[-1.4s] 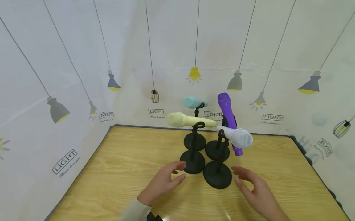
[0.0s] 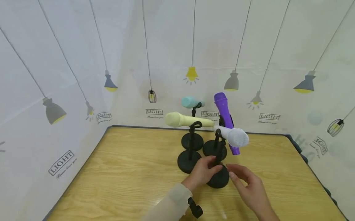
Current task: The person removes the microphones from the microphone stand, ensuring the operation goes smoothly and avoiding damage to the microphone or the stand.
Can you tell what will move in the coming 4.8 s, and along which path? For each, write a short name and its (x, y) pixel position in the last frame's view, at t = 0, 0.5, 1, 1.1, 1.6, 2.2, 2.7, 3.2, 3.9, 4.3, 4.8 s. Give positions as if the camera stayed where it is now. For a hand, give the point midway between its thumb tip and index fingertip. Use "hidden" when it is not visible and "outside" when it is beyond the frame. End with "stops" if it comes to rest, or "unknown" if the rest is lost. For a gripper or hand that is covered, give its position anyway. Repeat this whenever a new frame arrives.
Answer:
white microphone: (230, 134) (226, 142) (217, 148) (214, 149) (206, 154) (205, 155) (203, 155) (202, 155) (199, 155) (193, 154) (189, 154)
black microphone stand: (219, 160) (217, 167) (212, 173) (211, 174) (206, 180) (206, 181) (206, 181) (207, 182) (208, 182) (207, 184) (208, 187)
left hand: (220, 161) (218, 167) (213, 174) (212, 175) (208, 181) (207, 183) (207, 185) stops
right hand: (227, 164) (226, 164) (228, 158) (226, 156) (207, 152) (202, 154) (201, 155) (199, 155) (196, 154) (191, 153) (186, 154)

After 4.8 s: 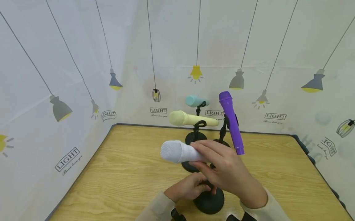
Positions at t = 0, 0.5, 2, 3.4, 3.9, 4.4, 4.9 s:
white microphone: (193, 153) (190, 152) (184, 148) (248, 156) (257, 173) (253, 184) (248, 188)
right hand: (190, 153) (187, 152) (183, 151) (242, 152) (252, 162) (249, 170) (244, 177)

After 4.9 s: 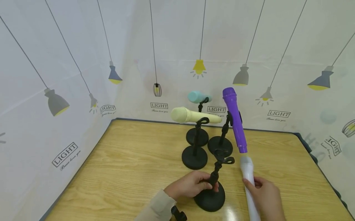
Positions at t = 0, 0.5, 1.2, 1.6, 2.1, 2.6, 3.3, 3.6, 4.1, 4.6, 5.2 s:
black microphone stand: (214, 178) (214, 178) (214, 178) (214, 177) (214, 178) (214, 178) (213, 181) (212, 181) (212, 181) (203, 179) (183, 172)
left hand: (214, 183) (214, 183) (214, 183) (214, 183) (215, 180) (215, 181) (213, 182) (213, 181) (214, 182) (205, 180) (186, 173)
right hand: (245, 175) (244, 180) (243, 183) (244, 173) (215, 169) (210, 171) (209, 170) (209, 172) (213, 173) (214, 172) (203, 167)

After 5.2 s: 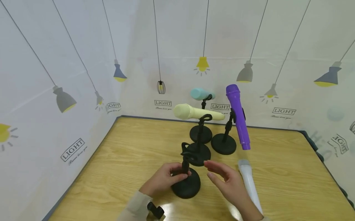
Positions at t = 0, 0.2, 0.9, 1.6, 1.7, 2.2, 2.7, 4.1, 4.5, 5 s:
black microphone stand: (186, 168) (179, 165) (158, 149) (146, 135) (145, 134) (139, 127) (137, 124) stops
left hand: (189, 170) (183, 167) (164, 152) (152, 138) (151, 137) (144, 130) (141, 127) (196, 142) (201, 142) (202, 143)
right hand: (206, 164) (197, 162) (176, 154) (169, 149) (170, 149) (170, 147) (172, 147) (208, 144) (211, 144) (214, 144)

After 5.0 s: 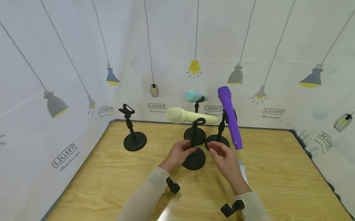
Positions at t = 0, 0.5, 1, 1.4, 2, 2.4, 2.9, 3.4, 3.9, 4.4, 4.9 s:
pale yellow microphone: (192, 117) (193, 122) (195, 129) (197, 133) (199, 136) (198, 136) (197, 136) (195, 135) (191, 134) (186, 133) (178, 130)
black microphone stand: (194, 143) (194, 150) (196, 156) (197, 159) (199, 163) (199, 163) (199, 164) (199, 164) (199, 165) (199, 169) (198, 175)
left hand: (196, 145) (196, 151) (198, 158) (200, 162) (201, 165) stops
right hand: (207, 144) (212, 142) (212, 136) (203, 132) (193, 135) (191, 135) (189, 135) (186, 134) (183, 133) (177, 131) (169, 129)

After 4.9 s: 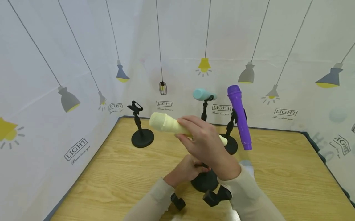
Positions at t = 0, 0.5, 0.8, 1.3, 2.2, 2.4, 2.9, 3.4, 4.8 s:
pale yellow microphone: (186, 129) (181, 128) (175, 128) (168, 128) (205, 125) (213, 127) (235, 136) (254, 151) (268, 184)
black microphone stand: (205, 174) (204, 176) (202, 178) (201, 179) (207, 162) stops
left hand: (208, 166) (208, 164) (207, 162) (207, 157) (209, 166) stops
right hand: (177, 128) (172, 128) (166, 129) (160, 128) (195, 123) (204, 125) (224, 130) (245, 146) (263, 168)

